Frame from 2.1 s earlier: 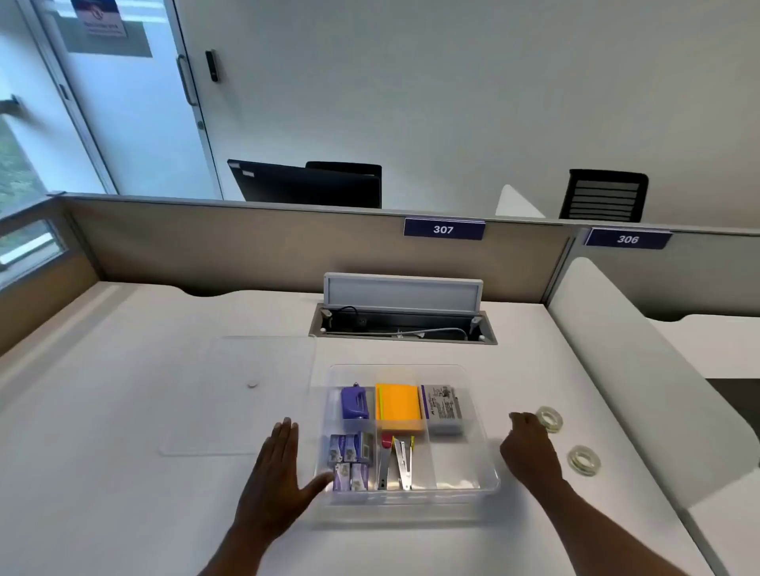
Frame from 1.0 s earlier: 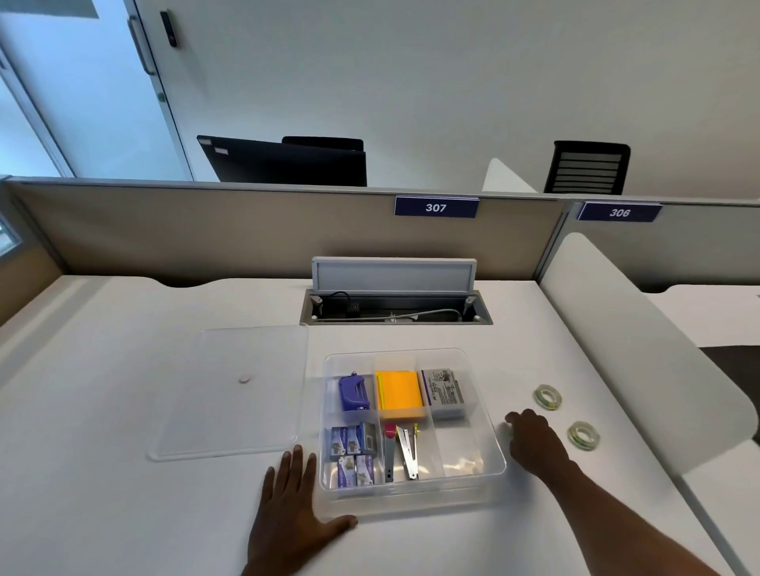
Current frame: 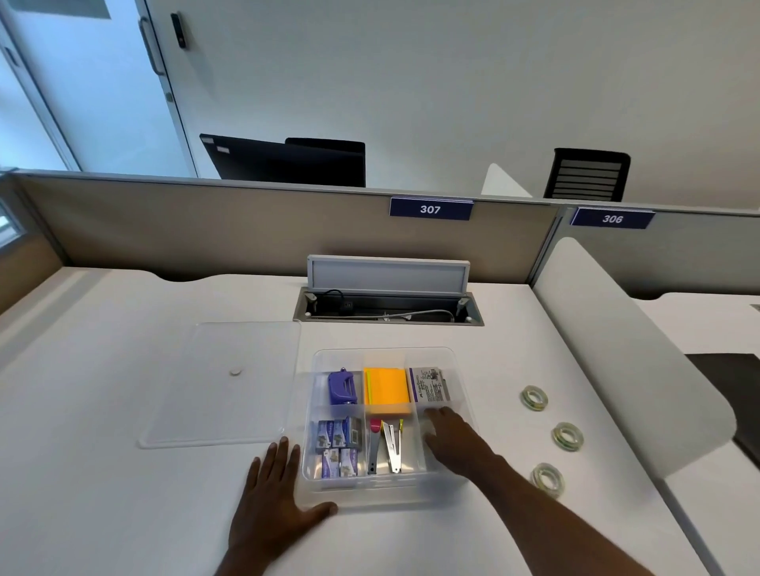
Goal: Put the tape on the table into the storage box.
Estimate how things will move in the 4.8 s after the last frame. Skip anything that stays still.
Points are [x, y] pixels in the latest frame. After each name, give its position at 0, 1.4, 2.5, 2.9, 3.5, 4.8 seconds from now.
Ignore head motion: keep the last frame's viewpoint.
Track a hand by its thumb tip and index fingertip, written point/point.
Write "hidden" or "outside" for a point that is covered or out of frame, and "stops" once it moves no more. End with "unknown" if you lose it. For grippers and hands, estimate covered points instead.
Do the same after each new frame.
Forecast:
clear tape roll: [547, 480] [457, 398] [448, 435] stops
clear tape roll: [568, 436] [568, 436] [572, 433] [516, 431] [430, 427] [435, 460]
left hand: [334, 501]/[292, 438] [333, 501]/[294, 441] [334, 502]/[296, 445] [333, 500]/[294, 439] [333, 502]/[295, 444] [333, 499]/[297, 456]
right hand: [429, 431]/[426, 413] [458, 406]/[454, 390] [544, 453]/[559, 435] [527, 433]/[532, 428] [433, 435]/[426, 417] [527, 407]/[525, 401]

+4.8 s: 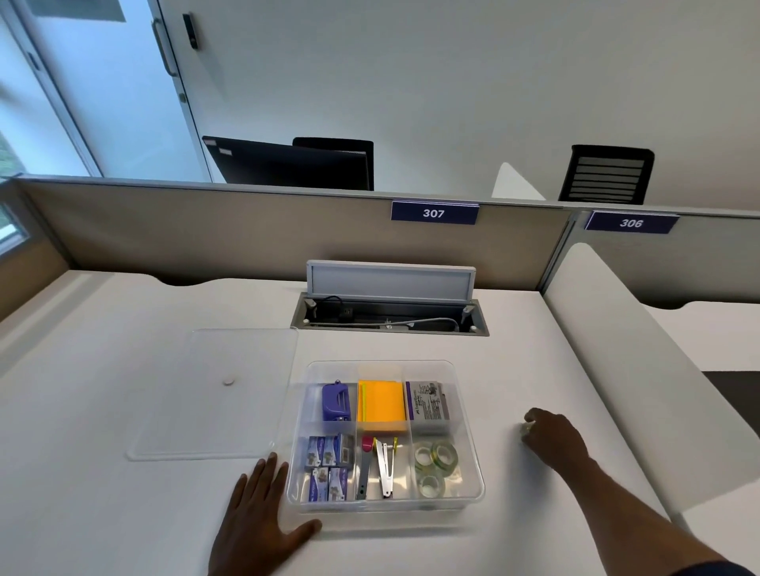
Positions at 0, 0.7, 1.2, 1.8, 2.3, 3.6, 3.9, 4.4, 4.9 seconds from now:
clear tape roll: [526, 429] [456, 401] [443, 442] hidden hidden hidden hidden hidden hidden
right hand: [530, 429]/[529, 422] [450, 416]/[448, 395] [448, 455]/[437, 433] [436, 455]/[439, 436] [434, 459]/[433, 442] [433, 441]/[435, 437] [442, 434]/[442, 429] [439, 483]/[442, 458] [415, 479]/[433, 449]

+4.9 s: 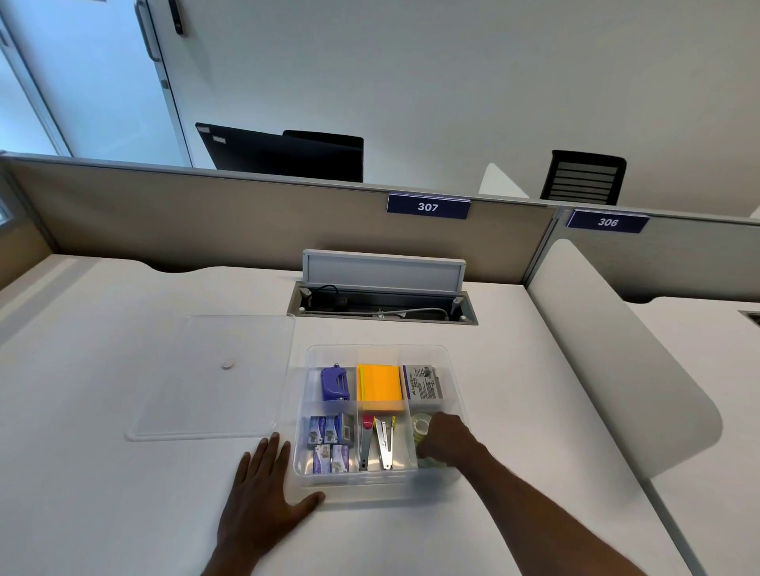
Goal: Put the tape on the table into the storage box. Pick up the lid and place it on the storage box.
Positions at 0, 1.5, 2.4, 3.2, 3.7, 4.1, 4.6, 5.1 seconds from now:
clear plastic lid: [220, 375] [220, 375] [220, 375] [216, 372] [213, 354] [272, 246] [334, 282] [383, 327]
left hand: [321, 493]/[287, 441] [322, 495]/[288, 451] [284, 470]/[257, 430] [176, 431]/[142, 430] [181, 406]/[164, 424] [249, 345]/[235, 358] [227, 294]/[263, 309] [304, 348]/[311, 352]
right hand: [414, 452]/[429, 426] [441, 442]/[442, 443] [371, 359]/[376, 367] [247, 403]/[243, 402] [258, 365]/[250, 366] [324, 279]/[318, 295] [402, 289]/[403, 281] [472, 311]/[474, 310]

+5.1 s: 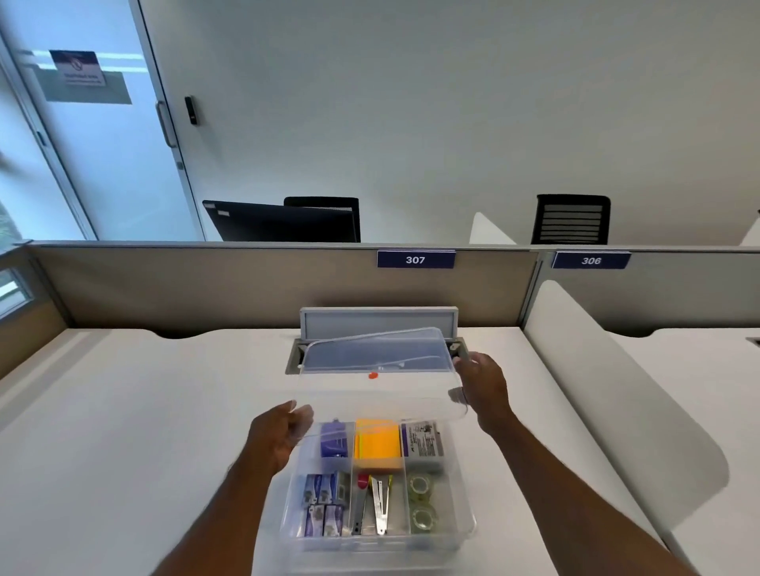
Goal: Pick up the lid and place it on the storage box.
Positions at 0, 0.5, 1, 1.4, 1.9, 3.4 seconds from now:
clear plastic lid: [375, 380] [376, 443] [378, 462] [379, 466] stops
left hand: [296, 408]/[304, 411] [299, 441]/[291, 462] [296, 465]/[301, 472] [299, 478]/[294, 468] [295, 477]/[295, 475] [319, 416]/[311, 398]
right hand: [457, 360]/[461, 358] [450, 424]/[456, 413] [454, 445]/[447, 424] [458, 457]/[448, 425] [458, 456]/[463, 433] [431, 410]/[439, 395]

